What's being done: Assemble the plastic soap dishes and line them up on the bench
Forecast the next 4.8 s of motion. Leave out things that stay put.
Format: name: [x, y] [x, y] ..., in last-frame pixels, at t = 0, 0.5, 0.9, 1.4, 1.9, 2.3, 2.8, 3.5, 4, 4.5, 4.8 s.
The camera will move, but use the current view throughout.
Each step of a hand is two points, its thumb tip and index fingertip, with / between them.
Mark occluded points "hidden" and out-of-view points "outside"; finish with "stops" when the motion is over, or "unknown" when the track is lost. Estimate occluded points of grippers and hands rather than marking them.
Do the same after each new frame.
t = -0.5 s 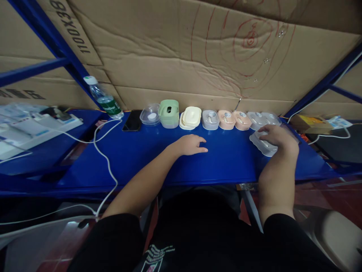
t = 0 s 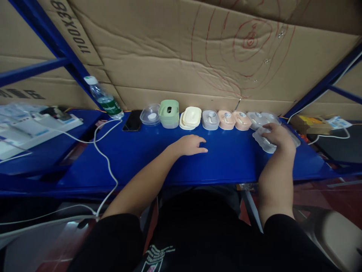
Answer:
cream soap dish base: [192, 116] [192, 116] [192, 116] [192, 116] [191, 115] [192, 112] [205, 117] [204, 136] [203, 145] stops
left hand: [208, 151]/[206, 143] [207, 150]/[205, 143] [200, 140]/[197, 136] [191, 128]/[193, 123] [190, 127]/[191, 126] [192, 126]/[192, 125] [198, 125]/[195, 123] [194, 130]/[190, 135] [194, 140]/[192, 141] [188, 118]/[186, 120] [153, 108]/[152, 104]
right hand: [262, 133]/[263, 128] [222, 129]/[220, 121] [201, 138]/[197, 133] [204, 138]/[202, 134] [203, 139]/[201, 134] [203, 139]/[201, 134] [211, 124]/[212, 116] [211, 129]/[220, 136] [209, 139]/[217, 144] stops

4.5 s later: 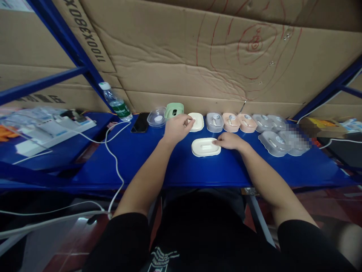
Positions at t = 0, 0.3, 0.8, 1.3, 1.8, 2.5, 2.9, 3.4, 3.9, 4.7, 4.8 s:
green slotted soap dish tray: [175, 111] [175, 111] [175, 111] [175, 111] [175, 111] [175, 112] [175, 110] [202, 115] [207, 124] [207, 141] [207, 141]
left hand: [192, 120]/[191, 122] [159, 111]/[159, 107] [163, 122]/[161, 122] [159, 118]/[160, 119] [160, 117]/[161, 118] [179, 121]/[177, 117] [178, 118]/[179, 118] [192, 114]/[190, 118] [193, 114]/[194, 116] [196, 135]/[193, 142] [195, 136]/[192, 142]
right hand: [213, 142]/[221, 147] [213, 142]/[222, 147] [213, 143]/[221, 147] [213, 142]/[221, 146] [213, 143]/[221, 146] [213, 143]/[220, 146] [212, 142]/[220, 146] [215, 127]/[217, 126] [219, 119]/[221, 134] [217, 138]/[224, 145] [217, 139]/[224, 147]

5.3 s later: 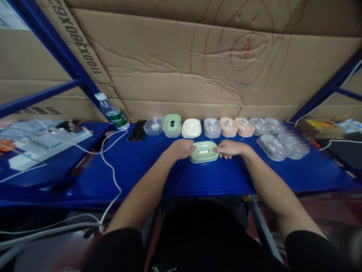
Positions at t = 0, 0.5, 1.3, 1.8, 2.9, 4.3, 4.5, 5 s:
green slotted soap dish tray: [204, 152] [200, 151] [200, 151] [201, 151] [201, 152] [218, 152] [233, 152] [255, 150]
clear soap dish lid: [154, 125] [154, 125] [153, 118] [198, 124] [201, 149] [218, 148] [232, 148] [254, 146]
left hand: [195, 147]/[192, 150] [184, 132]/[181, 137] [157, 123]/[157, 123] [181, 115]/[183, 120] [195, 141]/[188, 148] [198, 138]/[196, 138] [194, 139]/[192, 133] [189, 137]/[189, 135]
right hand: [211, 152]/[222, 157] [207, 151]/[219, 158] [207, 152]/[219, 158] [213, 132]/[215, 135] [207, 143]/[218, 151] [209, 154]/[208, 143] [223, 151]/[224, 140] [246, 142]/[250, 136]

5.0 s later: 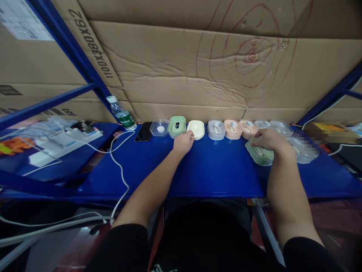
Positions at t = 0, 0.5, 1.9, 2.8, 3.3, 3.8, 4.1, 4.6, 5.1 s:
cream soap dish base: [196, 129] [207, 129] [207, 154] [206, 154] [206, 157] [206, 157] [206, 157] [205, 156] hidden
green slotted soap dish tray: [177, 125] [177, 125] [177, 125] [183, 118] [211, 134] [208, 143] [208, 151] [206, 153] [204, 153]
left hand: [193, 138]/[193, 137] [201, 138]/[200, 138] [194, 150]/[191, 154] [184, 126]/[183, 125] [197, 126]/[195, 133] [199, 140]/[194, 145] [200, 145]/[193, 149] [202, 148]/[192, 149] [167, 136]/[164, 134]
right hand: [251, 144]/[255, 138] [226, 138]/[227, 127] [214, 148]/[216, 148] [213, 151]/[215, 149] [220, 133]/[221, 139] [216, 138]/[225, 151] [213, 148]/[225, 157] [211, 148]/[224, 158] [212, 147]/[222, 158]

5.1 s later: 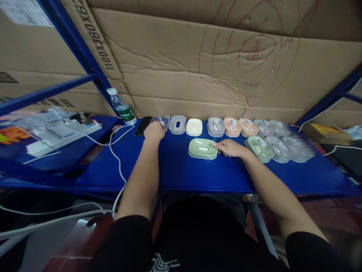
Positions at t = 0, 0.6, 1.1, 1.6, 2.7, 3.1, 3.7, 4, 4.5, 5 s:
green slotted soap dish tray: [203, 149] [202, 149] [203, 148] [203, 148] [202, 149] [213, 150] [232, 149] [237, 148] [241, 147] [241, 147]
clear soap dish lid: [161, 122] [161, 121] [188, 114] [204, 129] [202, 146] [213, 147] [231, 145] [237, 145] [241, 144] [241, 144]
cream soap dish base: [194, 127] [194, 127] [194, 127] [194, 127] [194, 127] [194, 127] [194, 127] [194, 127] [196, 126] [196, 138]
left hand: [166, 131]/[164, 129] [163, 124]/[163, 125] [176, 109]/[173, 115] [196, 124]/[197, 121] [196, 141]/[188, 147] [213, 150]/[199, 154] [220, 167]/[221, 153] [215, 156]/[214, 147] [203, 146]/[199, 134] [200, 145]/[195, 138]
right hand: [211, 143]/[220, 154] [211, 143]/[219, 152] [214, 139]/[213, 137] [215, 134]/[220, 142] [209, 145]/[219, 152] [222, 138]/[227, 141] [223, 143]/[225, 136] [231, 142]/[230, 136] [208, 145]/[208, 137] [206, 151]/[202, 138]

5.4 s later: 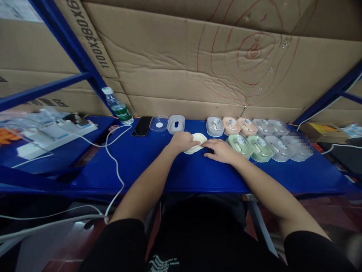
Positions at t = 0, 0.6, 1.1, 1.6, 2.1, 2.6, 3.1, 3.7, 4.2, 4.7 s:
cream soap dish base: [195, 144] [197, 149] [197, 151] [197, 151] [197, 151] [197, 151] [195, 148] stops
lavender slotted soap dish tray: [176, 124] [177, 124] [195, 123] [202, 133] [198, 143] [196, 145] stops
left hand: [199, 142]/[191, 146] [184, 134]/[182, 131] [186, 122]/[188, 120] [194, 129]/[194, 122] [191, 139]/[187, 142] [189, 140]/[183, 143] [190, 137]/[186, 141] [191, 135]/[188, 139] [191, 135]/[187, 140] [192, 136]/[189, 136]
right hand: [205, 155]/[199, 147] [203, 156]/[199, 150] [207, 143]/[208, 127] unknown

